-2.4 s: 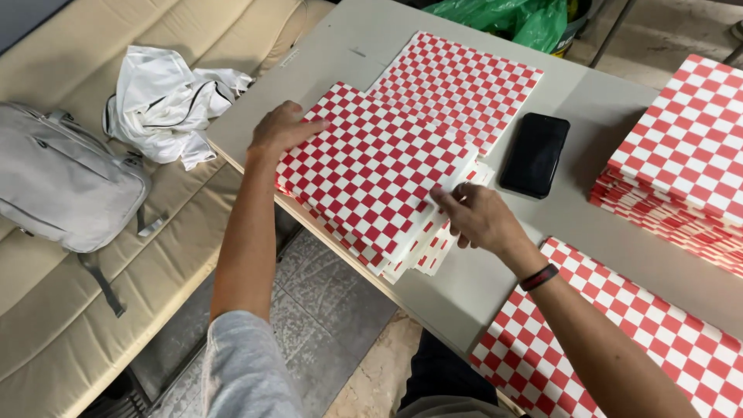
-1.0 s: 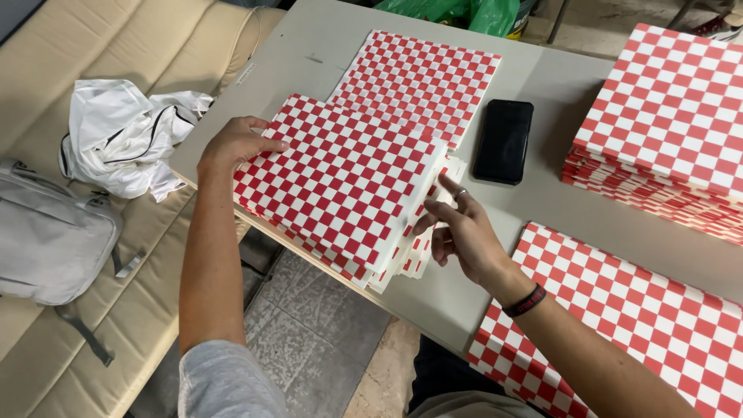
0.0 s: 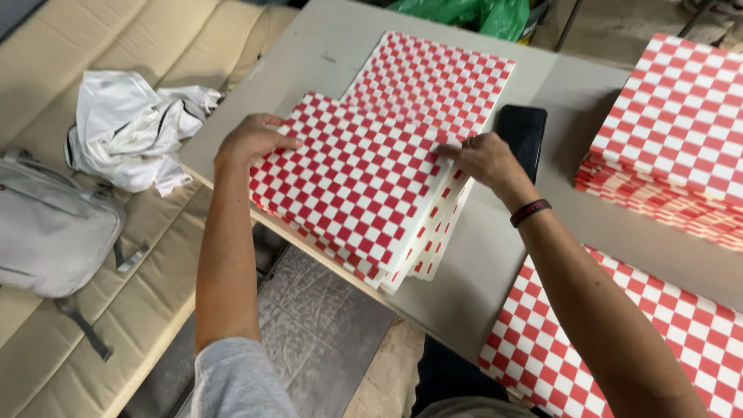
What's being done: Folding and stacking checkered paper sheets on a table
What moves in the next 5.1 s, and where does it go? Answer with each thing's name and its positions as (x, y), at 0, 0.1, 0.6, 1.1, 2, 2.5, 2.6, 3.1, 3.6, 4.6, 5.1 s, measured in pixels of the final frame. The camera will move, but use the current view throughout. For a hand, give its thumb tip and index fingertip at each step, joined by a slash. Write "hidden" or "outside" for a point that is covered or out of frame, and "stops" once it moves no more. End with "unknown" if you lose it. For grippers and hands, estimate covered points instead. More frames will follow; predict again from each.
bundle of red-and-white checkered paper sheets: (351, 181) (351, 180) (350, 177) (353, 154) (734, 367) (729, 367) (726, 363) (724, 324) (651, 365) (682, 398) (657, 374)
left hand: (301, 149)/(280, 125) (303, 148)/(281, 125) (303, 148)/(285, 126) (300, 125)/(250, 91) (587, 317)/(598, 300) (601, 323)/(608, 288) (599, 320)/(604, 283) (588, 282)/(584, 263) (608, 305)/(586, 303) (579, 327)/(661, 341) (576, 329)/(615, 318)
right hand: (439, 146)/(459, 151) (440, 145)/(458, 149) (406, 136)/(418, 149) (421, 142)/(414, 137) outside outside outside outside outside outside outside

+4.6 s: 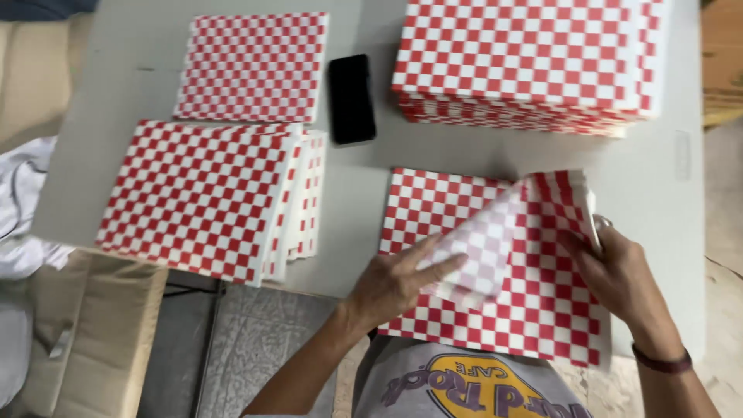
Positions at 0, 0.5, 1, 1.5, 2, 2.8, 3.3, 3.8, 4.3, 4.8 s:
bundle of red-and-white checkered paper sheets: (511, 276) (491, 266) (484, 264) (505, 273) (498, 272) (501, 283) (499, 275) (486, 272) (486, 276) (485, 286)
left hand: (419, 256)/(463, 249) (416, 260)/(440, 240) (427, 232)/(415, 230) (436, 258)/(446, 239) (434, 250)/(444, 220) (435, 256)/(459, 219) (422, 247)/(447, 210) (432, 231)/(423, 221) (433, 237)/(421, 230) (437, 252)/(430, 239)
right hand: (570, 246)/(570, 232) (576, 270)/(549, 223) (562, 255)/(545, 217) (579, 248)/(570, 214) (560, 230)/(563, 209) (556, 226)/(560, 226) (583, 191)/(568, 210) (552, 222)/(561, 235) (551, 226)/(556, 238) (561, 263)/(560, 246)

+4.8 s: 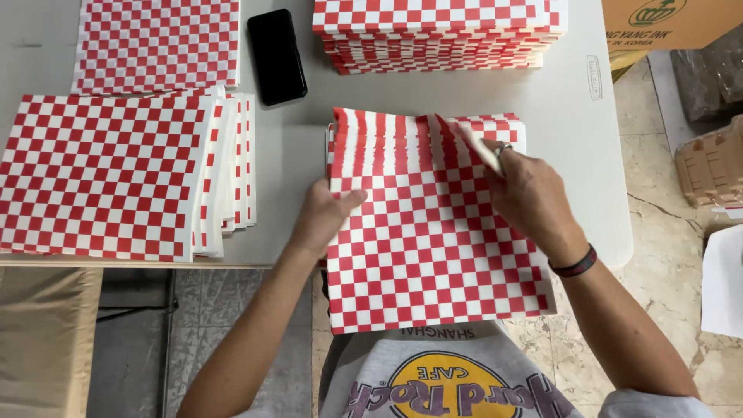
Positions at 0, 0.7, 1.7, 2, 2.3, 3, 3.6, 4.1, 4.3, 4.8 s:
bundle of red-and-white checkered paper sheets: (432, 223) (440, 242) (441, 243) (443, 243) (451, 245) (433, 213) (434, 217) (425, 226) (432, 243) (428, 243)
left hand: (377, 191)/(371, 184) (380, 235)/(400, 184) (374, 251)/(386, 187) (404, 249)/(414, 207) (381, 254)/(398, 196) (356, 221)/(351, 205) (361, 214)/(359, 206) (363, 222)/(355, 215) (386, 244)/(377, 224) (359, 216)/(355, 214)
right hand: (501, 190)/(499, 174) (491, 204)/(480, 161) (488, 218)/(482, 177) (487, 222)/(473, 174) (502, 220)/(504, 192) (518, 193)/(525, 185) (507, 179)/(523, 187) (500, 204)/(485, 173) (494, 220)/(478, 180) (494, 211)/(494, 197)

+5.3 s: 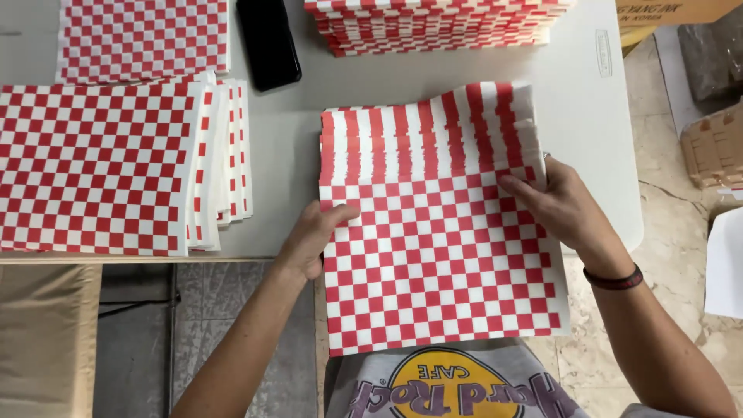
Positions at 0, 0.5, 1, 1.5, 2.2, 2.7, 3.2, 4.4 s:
bundle of red-and-white checkered paper sheets: (435, 223) (437, 220) (439, 238) (515, 86) (463, 191) (443, 183) (441, 184) (435, 190)
left hand: (360, 209)/(358, 205) (372, 207)/(371, 218) (379, 223)/(372, 177) (337, 178)/(339, 146) (360, 201)/(331, 139) (373, 149)/(363, 154) (364, 162)/(357, 164) (366, 175)/(372, 191)
right hand: (504, 175)/(502, 174) (504, 204)/(510, 175) (510, 196)/(493, 161) (687, 123)/(740, 104) (543, 183)/(552, 143) (508, 146)/(515, 156) (514, 128)/(517, 163) (522, 186)/(488, 134)

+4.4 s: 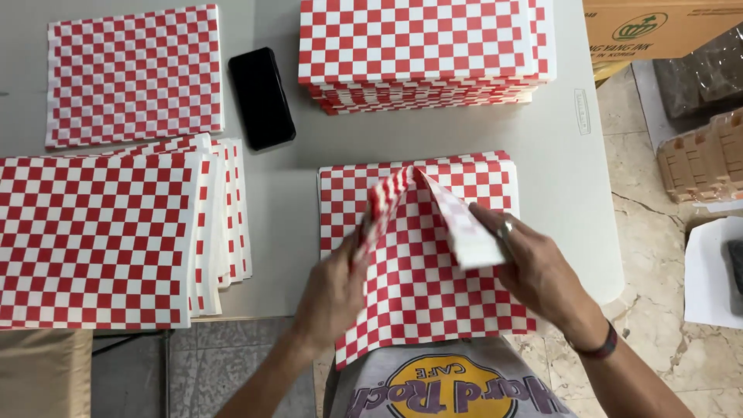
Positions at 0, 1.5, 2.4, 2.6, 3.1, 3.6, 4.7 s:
bundle of red-and-white checkered paper sheets: (427, 265) (431, 269) (427, 262) (428, 258) (422, 248) (421, 249) (419, 268)
left hand: (362, 256)/(368, 266) (361, 250)/(378, 218) (359, 231)/(353, 230) (362, 244)/(366, 214) (357, 229)/(351, 234) (361, 222)/(357, 221) (356, 232)/(350, 234)
right hand: (507, 257)/(474, 210) (496, 232)/(474, 203) (485, 204)/(487, 206) (492, 222)/(486, 220) (492, 211)/(485, 198) (472, 193)/(480, 204) (474, 212)/(481, 221)

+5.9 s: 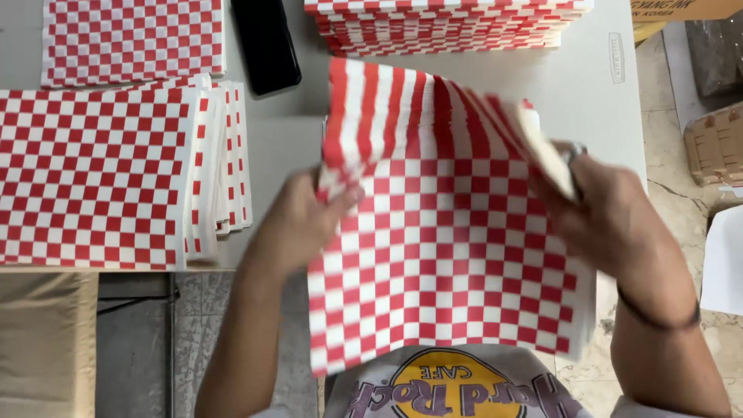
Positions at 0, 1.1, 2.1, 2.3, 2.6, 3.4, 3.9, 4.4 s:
bundle of red-and-white checkered paper sheets: (443, 221) (444, 229) (439, 215) (435, 220) (438, 215) (442, 227) (454, 236) (493, 171)
left hand: (360, 195)/(360, 208) (385, 223)/(393, 170) (363, 197)/(359, 192) (364, 195)/(362, 182) (363, 191)/(367, 191) (377, 218)/(373, 183) (367, 242)/(387, 177) (332, 199)/(297, 139)
right hand: (550, 197)/(548, 203) (508, 208)/(485, 152) (513, 164)/(510, 167) (509, 174)/(505, 167) (512, 175)/(510, 166) (513, 214)/(504, 179) (517, 205)/(517, 193) (587, 188)/(622, 146)

